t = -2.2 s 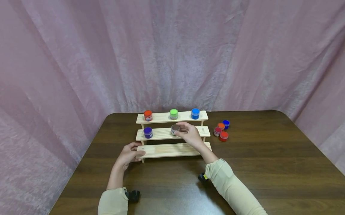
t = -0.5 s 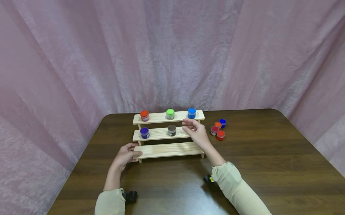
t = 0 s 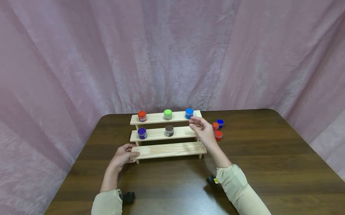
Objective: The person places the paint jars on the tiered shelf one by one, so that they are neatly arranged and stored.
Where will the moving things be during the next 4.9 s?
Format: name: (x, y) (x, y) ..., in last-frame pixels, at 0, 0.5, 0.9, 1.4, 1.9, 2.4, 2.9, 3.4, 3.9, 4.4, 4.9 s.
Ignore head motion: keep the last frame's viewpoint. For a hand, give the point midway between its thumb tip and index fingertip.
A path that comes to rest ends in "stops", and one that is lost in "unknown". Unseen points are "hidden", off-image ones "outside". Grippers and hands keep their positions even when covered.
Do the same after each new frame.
right hand: (189, 120) (200, 118) (207, 117) (215, 119) (216, 122) (215, 127) (216, 131) stops

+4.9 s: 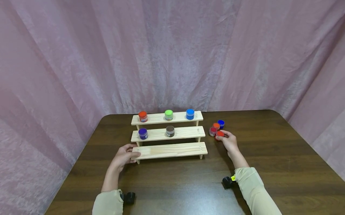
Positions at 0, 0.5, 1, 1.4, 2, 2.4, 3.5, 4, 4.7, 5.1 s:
red paint jar: (219, 136) (219, 135) (219, 134) (218, 132) (213, 127) (209, 125) (194, 130) stops
right hand: (216, 134) (216, 133) (215, 132) (215, 129) (210, 125) (205, 123) (191, 128) stops

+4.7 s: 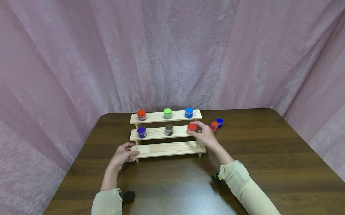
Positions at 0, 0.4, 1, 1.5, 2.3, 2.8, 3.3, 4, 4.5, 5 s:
right hand: (188, 127) (189, 125) (193, 124) (200, 122) (212, 122) (213, 122) (212, 123) (210, 126) stops

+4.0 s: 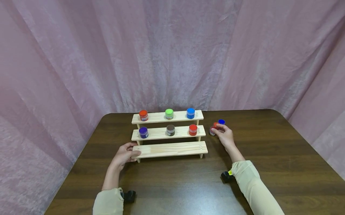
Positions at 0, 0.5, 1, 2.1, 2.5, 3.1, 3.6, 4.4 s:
dark crimson paint jar: (212, 131) (214, 131) (213, 131) (213, 131) (213, 130) (212, 127) (211, 123) (208, 117)
right hand: (212, 127) (211, 129) (212, 129) (211, 129) (211, 128) (211, 125) (211, 120) (208, 115)

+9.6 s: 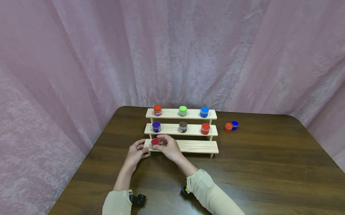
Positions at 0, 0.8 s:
right hand: (154, 141) (162, 135)

